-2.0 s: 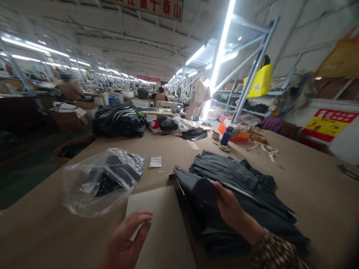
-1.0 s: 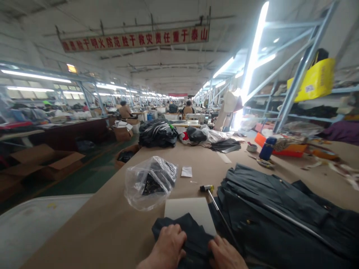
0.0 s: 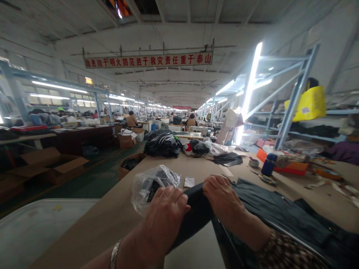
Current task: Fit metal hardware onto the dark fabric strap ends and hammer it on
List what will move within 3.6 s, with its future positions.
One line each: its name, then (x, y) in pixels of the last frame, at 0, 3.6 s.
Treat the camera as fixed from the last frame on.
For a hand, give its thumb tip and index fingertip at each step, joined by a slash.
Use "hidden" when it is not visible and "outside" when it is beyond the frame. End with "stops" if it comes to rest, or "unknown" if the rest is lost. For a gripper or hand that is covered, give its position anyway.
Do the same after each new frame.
dark fabric bag panel with gold hardware: (194, 213) outside
left hand: (185, 206)/(187, 202) (190, 238)/(187, 240)

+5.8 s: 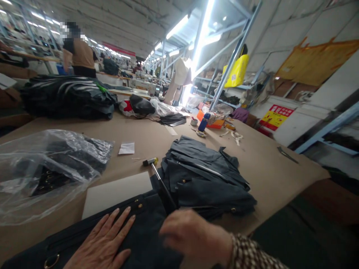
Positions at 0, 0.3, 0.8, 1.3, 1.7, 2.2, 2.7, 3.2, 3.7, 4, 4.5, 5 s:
dark fabric bag panel with gold hardware: (205, 166) (197, 163) (198, 162) (198, 159) (201, 169) (197, 173) (196, 173) (190, 152) (190, 157) (189, 156) (189, 146) hidden
left hand: (125, 245)/(136, 219) (125, 237)/(135, 212) (126, 235)/(134, 211) (126, 236)/(135, 210) (126, 235)/(135, 210) (126, 236)/(134, 210) (127, 235)/(134, 210) (126, 235)/(134, 210) (126, 235)/(134, 210) (126, 235)/(134, 210) (122, 230)/(137, 210) unknown
right hand: (175, 209)/(170, 207) (201, 167)/(199, 164) (201, 166)/(199, 166) (195, 162)/(192, 158) (214, 182)/(198, 173) (205, 189)/(195, 172) (204, 188)/(199, 187) (200, 137)/(198, 136) (190, 164)/(187, 163) (187, 162)/(187, 164) (195, 125)/(190, 122) (88, 194)/(93, 189)

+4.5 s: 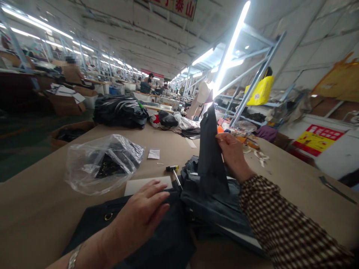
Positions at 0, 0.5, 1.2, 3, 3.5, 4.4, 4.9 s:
dark fabric bag panel with gold hardware: (212, 157) (142, 209) (128, 261) (142, 200) stops
dark fabric bag panel with gold hardware: hidden hidden (212, 187) (215, 191) (206, 213) outside (132, 263)
left hand: (162, 209)/(170, 199) (133, 192)/(142, 178) (128, 209)/(122, 217) (141, 225)/(156, 215) (175, 195)/(184, 186) (141, 267)/outside (133, 212)/(127, 218)
right hand: (218, 140)/(214, 137) (162, 171)/(160, 171) (167, 204)/(172, 208) (223, 165)/(220, 166) unknown

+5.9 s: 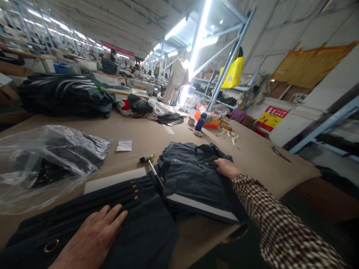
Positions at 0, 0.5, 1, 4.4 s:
dark fabric bag panel with gold hardware: (199, 172) (201, 167) (153, 231) (120, 221)
dark fabric bag panel with gold hardware: hidden hidden (181, 159) (216, 151)
left hand: (108, 229)/(127, 215) (111, 225)/(127, 213) (41, 194)/(56, 180) unknown
right hand: (213, 167)/(214, 165) (218, 158)/(217, 157) (196, 186)/(189, 191) (214, 134)/(212, 136)

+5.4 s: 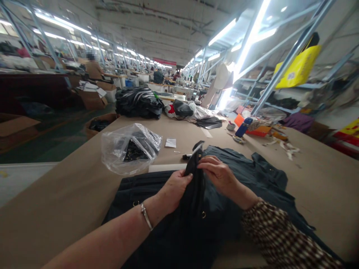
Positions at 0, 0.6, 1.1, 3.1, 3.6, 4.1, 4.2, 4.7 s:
dark fabric bag panel with gold hardware: (195, 191) (206, 167) (195, 263) (166, 214) stops
dark fabric bag panel with gold hardware: (266, 172) (266, 172) (266, 172) hidden (321, 143) (177, 257) (170, 253) (163, 240)
left hand: (198, 175)/(199, 172) (199, 152)/(203, 147) (153, 241)/(144, 250) unknown
right hand: (203, 169)/(195, 170) (224, 151)/(222, 155) (225, 259)/(227, 243) unknown

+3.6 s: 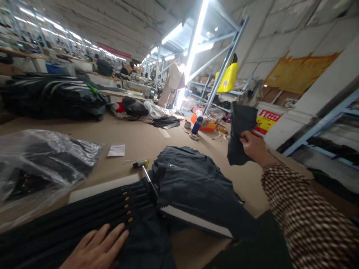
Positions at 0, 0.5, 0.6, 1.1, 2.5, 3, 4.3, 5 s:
dark fabric bag panel with gold hardware: (242, 136) hidden outside outside outside stops
dark fabric bag panel with gold hardware: (196, 191) (196, 191) (196, 191) (196, 191) (195, 205) (150, 219) outside outside
right hand: (240, 141)/(239, 138) outside outside (137, 223)/(142, 230) (190, 188)/(188, 189) (158, 183)/(147, 182) (175, 217)/(189, 242) (140, 233)/(144, 239)

